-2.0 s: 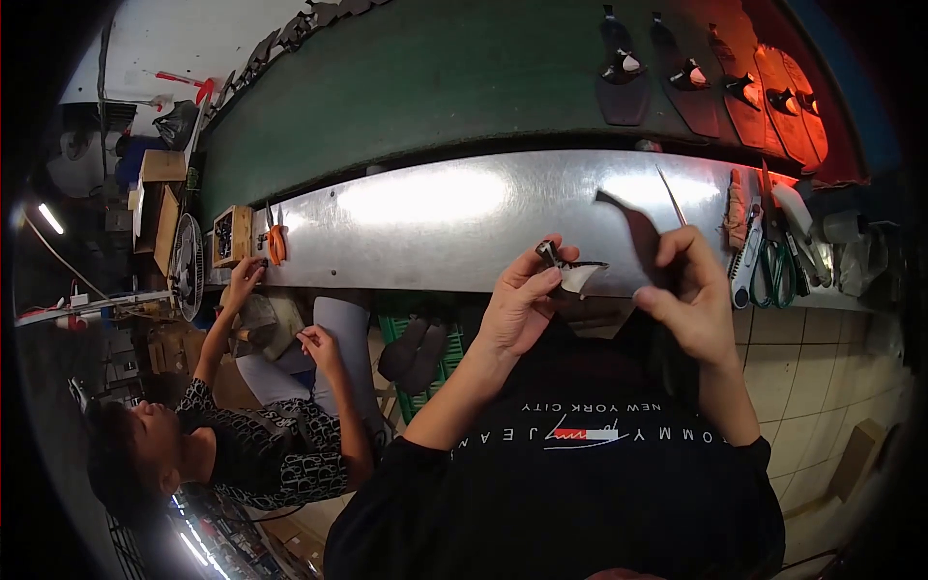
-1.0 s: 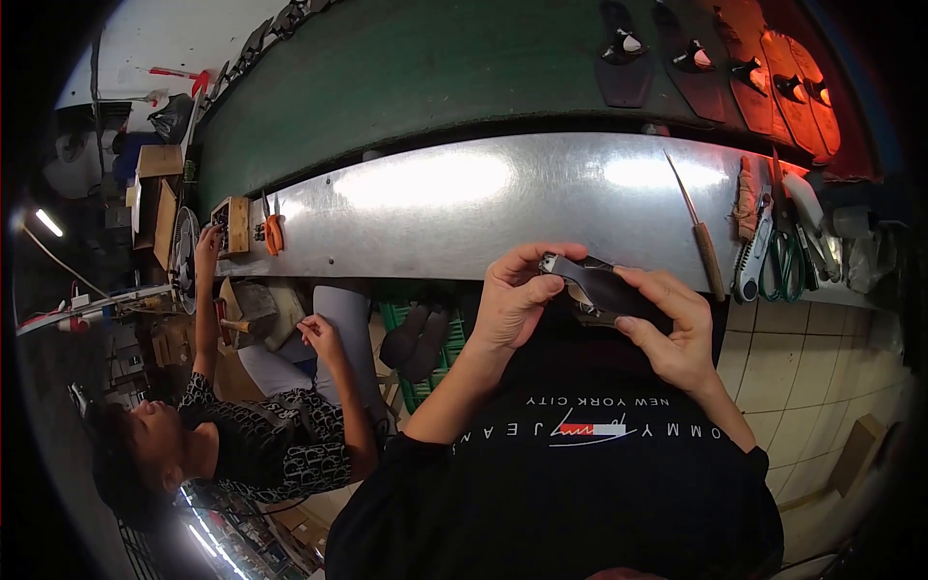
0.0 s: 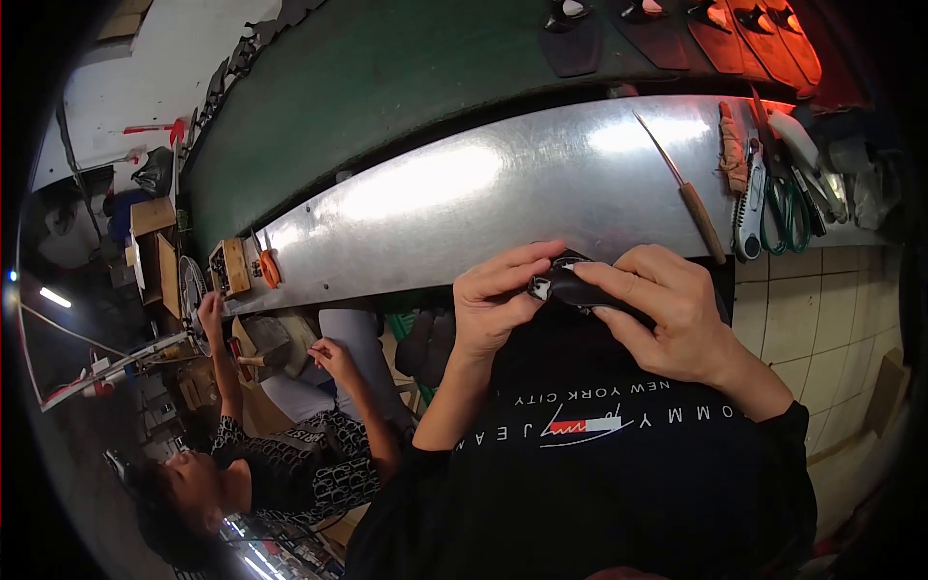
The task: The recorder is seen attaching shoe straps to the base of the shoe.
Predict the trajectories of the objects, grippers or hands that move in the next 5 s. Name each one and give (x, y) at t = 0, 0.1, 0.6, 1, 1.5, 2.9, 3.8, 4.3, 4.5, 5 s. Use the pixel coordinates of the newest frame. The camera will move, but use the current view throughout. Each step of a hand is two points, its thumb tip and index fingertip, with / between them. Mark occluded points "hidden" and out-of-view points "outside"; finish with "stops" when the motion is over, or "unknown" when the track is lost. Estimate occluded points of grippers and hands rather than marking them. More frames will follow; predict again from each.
black shoe sole: (602, 291) (595, 295) (613, 276) (600, 268) (613, 289) (619, 294) (581, 237) (534, 167) (566, 167) (592, 179)
black and white shoe heel: (551, 283) (558, 289) (568, 271) (565, 266) (565, 265) (554, 314) (476, 295) (496, 262) (521, 274) (525, 280)
wooden-handled awl: (686, 190) (686, 190) (686, 190) (686, 190) (686, 190) (686, 190) (655, 218) (636, 235) (568, 287) (586, 251)
left hand: (540, 298)/(545, 264) (540, 302)/(552, 270) (544, 284)/(559, 238) (543, 280)/(558, 232) (555, 280)/(564, 237) (552, 296)/(570, 274) (471, 256)/(477, 257) (479, 232)/(499, 222) (501, 223)/(523, 226) (493, 221)/(523, 231)
right hand: (613, 308)/(594, 270) (611, 309)/(594, 273) (614, 290)/(598, 247) (607, 290)/(596, 277) (602, 317)/(594, 290) (605, 299)/(604, 275) (655, 185)/(640, 143) (631, 230)/(611, 210) (576, 287)/(559, 236) (589, 258)/(564, 239)

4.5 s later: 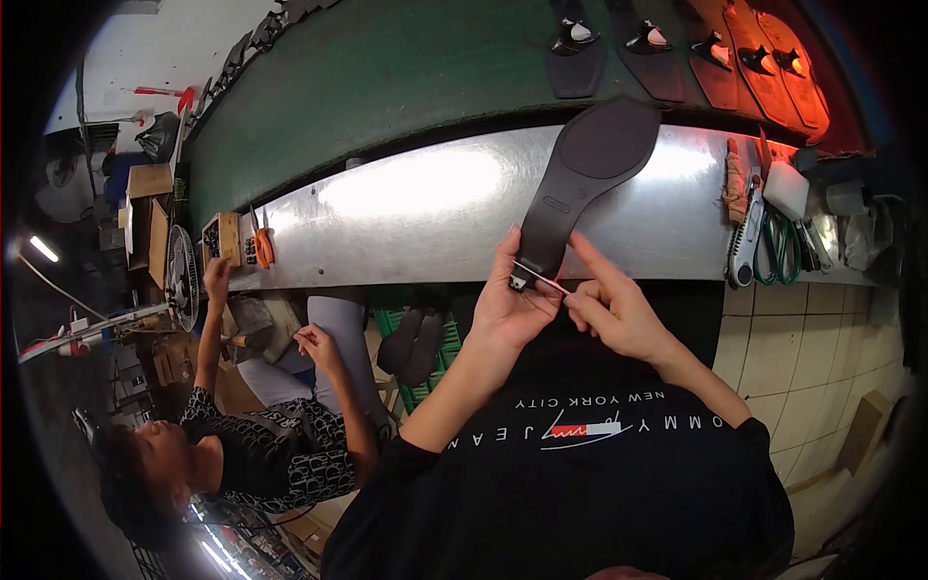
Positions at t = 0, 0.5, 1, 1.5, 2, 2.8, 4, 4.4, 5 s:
black shoe sole: (577, 181) (601, 194) (621, 234) (616, 251) (523, 146) (507, 151) (529, 155) (482, 164) (502, 177)
black and white shoe heel: (522, 278) (526, 285) (516, 274) (505, 277) (537, 283) (543, 272) (591, 239) (601, 245) (592, 255)
wooden-handled awl: (568, 294) (590, 261) (590, 282) (562, 289) (571, 275) (560, 292) (615, 263) (608, 288) (617, 272)
left hand: (508, 227)/(528, 232) (502, 223)/(529, 237) (464, 224)/(524, 246) (424, 239)/(515, 250) (488, 216)/(546, 225) (469, 191)/(527, 234) (567, 225)/(568, 187) (588, 264)/(554, 192) (569, 260)/(551, 208)
right hand: (575, 295)/(564, 245) (591, 268)/(568, 249) (580, 273)/(556, 263) (564, 296)/(563, 285) (572, 278)/(551, 240) (565, 303)/(570, 297) (613, 257)/(588, 223) (602, 274)/(584, 224) (611, 246)/(602, 274)

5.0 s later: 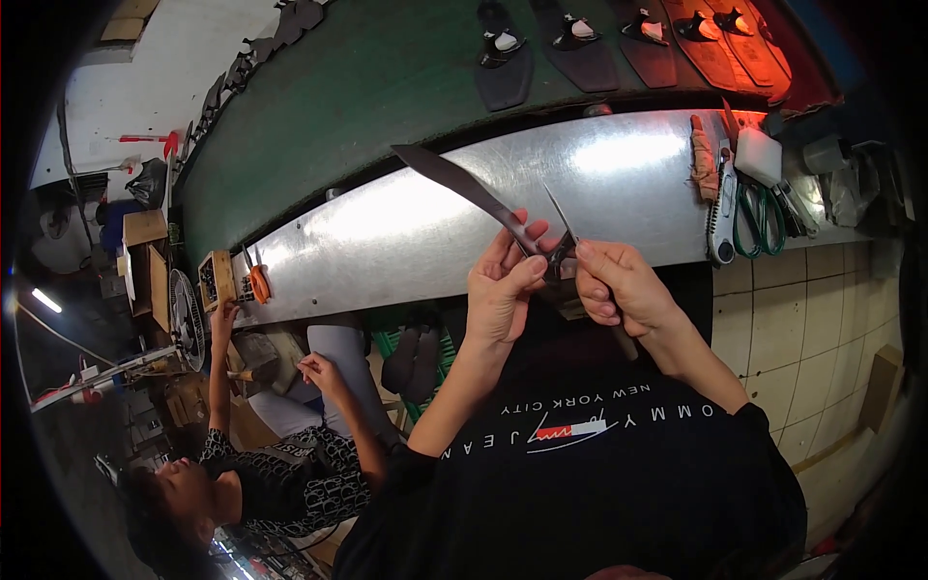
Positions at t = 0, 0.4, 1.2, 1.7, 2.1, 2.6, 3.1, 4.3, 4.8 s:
black shoe sole: (471, 190) (354, 207) (340, 224) (340, 224) hidden hidden hidden hidden hidden
black and white shoe heel: (560, 255) (398, 260) (365, 277) (365, 277) hidden hidden hidden hidden hidden
black shoe sole: (503, 67) (503, 67) (500, 58) (512, 58) (572, 241) (581, 219) (566, 276) (566, 285) (610, 285)
black and white shoe heel: (500, 46) (500, 46) (485, 44) (484, 46) (508, 252) (497, 253) (505, 269) (514, 281) (527, 284)
wooden-handled awl: (589, 268) (627, 159) (642, 153) (654, 171) (644, 174) stops
left hand: (542, 263)/(521, 213) (379, 249)/(382, 228) (495, 55)/(478, 47) (481, 76)/(467, 56) (506, 252)/(515, 227) (491, 258)/(493, 231) (505, 277)/(500, 243) (518, 301)/(513, 265) (512, 306)/(520, 273)
right hand: (582, 243)/(577, 271) (626, 173)/(612, 146) (641, 172)/(635, 137) (660, 191)/(658, 169) (587, 233)/(608, 206) (591, 266)/(614, 237) (590, 299)/(574, 254) (587, 304)/(566, 264) (586, 309)/(562, 272)

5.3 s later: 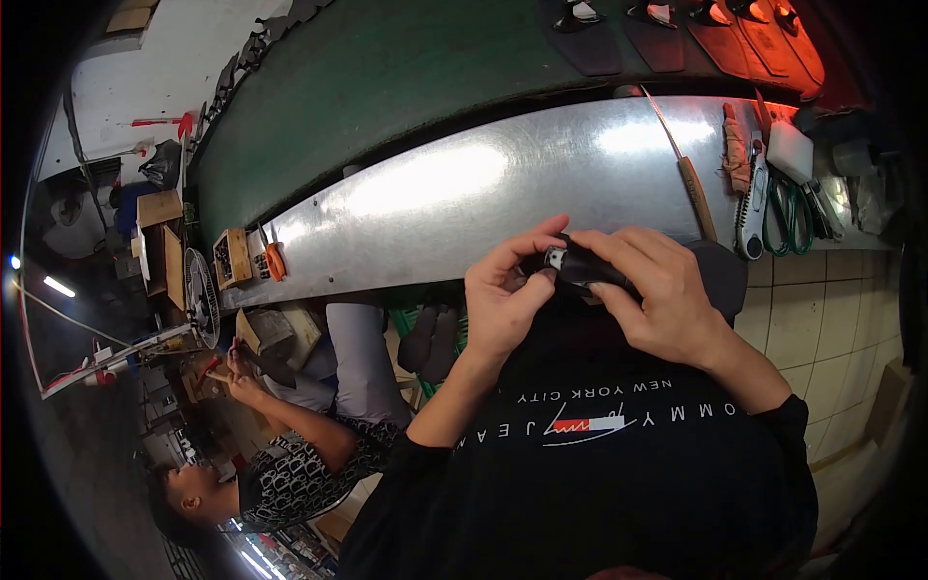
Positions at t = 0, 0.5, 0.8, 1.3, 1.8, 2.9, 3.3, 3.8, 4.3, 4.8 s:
black shoe sole: (631, 273) (634, 266) (648, 258) (629, 268) (635, 270) (633, 260) (545, 179) (567, 154) (568, 164) (623, 184)
black and white shoe heel: (560, 261) (564, 256) (559, 252) (560, 246) (554, 290) (537, 303) (503, 266) (529, 279) (529, 281) (526, 267)
wooden-handled awl: (684, 164) (684, 164) (684, 164) (684, 164) (684, 164) (684, 164) (700, 150) (579, 289) (592, 246) (583, 278)
left hand: (549, 276)/(560, 241) (541, 270)/(560, 224) (551, 268)/(557, 225) (553, 259)/(560, 219) (542, 250)/(565, 228) (550, 266)/(552, 264) (487, 240)/(498, 225) (518, 216)/(536, 219) (518, 218)/(538, 230) (459, 220)/(525, 237)
right hand: (607, 283)/(592, 246) (611, 277)/(597, 264) (605, 285)/(589, 273) (599, 297)/(597, 276) (605, 285)/(600, 267) (596, 285)/(599, 261) (688, 153)/(687, 113) (591, 293)/(573, 232) (602, 269)/(580, 226) (580, 282)/(560, 254)

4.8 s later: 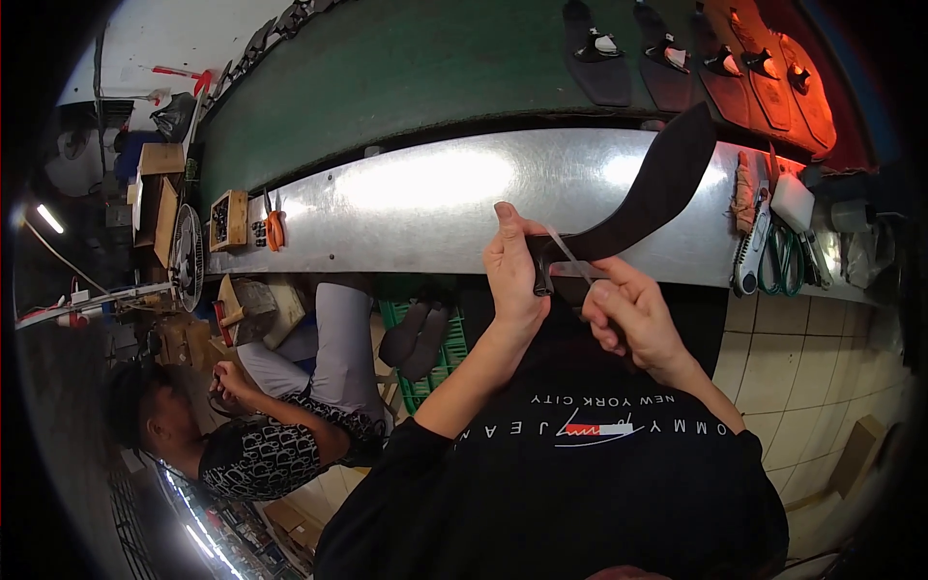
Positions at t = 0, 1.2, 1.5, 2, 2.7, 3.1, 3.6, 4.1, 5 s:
black shoe sole: (645, 206) (482, 153) (524, 156) (521, 157) (595, 193) (594, 188) (383, 181) (376, 193) (376, 193)
black and white shoe heel: (544, 268) (550, 266) (548, 272) (538, 265) (530, 276) (530, 262) (361, 251) stops
black shoe sole: (597, 64) (597, 64) (597, 64) (597, 64) (597, 64) (597, 64) (597, 64) (597, 35) (647, 245)
black and white shoe heel: (597, 48) (597, 48) (597, 48) (597, 48) (597, 48) (597, 48) (597, 48) (602, 39) (569, 246)
wooden-handled awl: (594, 287) (580, 275) (569, 294) (570, 313) (582, 288) (559, 327) (690, 174) (696, 173) (705, 188)
left hand: (489, 212)/(546, 240) (472, 202)/(547, 221) (487, 197)/(552, 241) (470, 186)/(540, 235) (524, 194)/(572, 226) (519, 186)/(566, 209) (364, 169)/(346, 160) (587, 61)/(576, 44) (556, 256)/(557, 221)
right hand: (592, 290)/(575, 262) (588, 285)/(592, 285) (578, 303)/(581, 300) (577, 323)/(584, 320) (596, 297)/(594, 299) (572, 336)/(575, 333) (689, 196)/(688, 160) (688, 197)/(688, 168) (638, 290)/(664, 259)

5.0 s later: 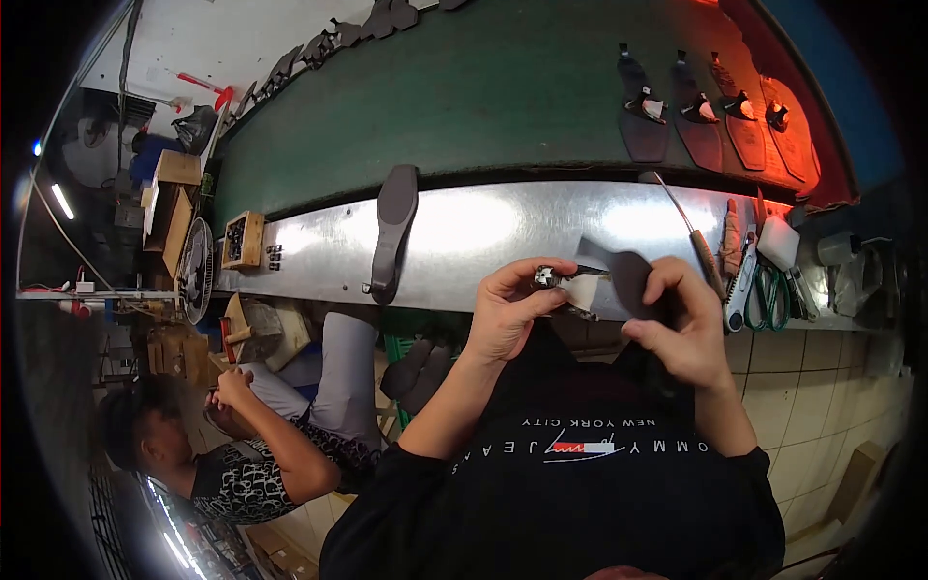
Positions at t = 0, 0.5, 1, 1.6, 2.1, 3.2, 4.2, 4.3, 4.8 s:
black shoe sole: (638, 287) (620, 314) (616, 312) (620, 330) (625, 312) (624, 318) (626, 336) stops
black and white shoe heel: (570, 287) (571, 289) (572, 290) (591, 321) (599, 302) (592, 294) (571, 343) (572, 343) (563, 357)
left hand: (557, 298)/(560, 266) (562, 309)/(563, 275) (564, 314)/(570, 276) (559, 334)/(589, 305) (570, 316)/(597, 275) (579, 311)/(598, 275) (583, 317)/(587, 315) (585, 315)/(589, 315) (579, 331)/(580, 323)
right hand: (630, 328)/(654, 300) (626, 340)/(623, 292) (628, 335)/(621, 292) (620, 344)/(613, 308) (623, 332)/(620, 312) (608, 346)/(613, 329) (607, 335)/(616, 312) (607, 333)/(615, 316) (604, 338)/(615, 337)

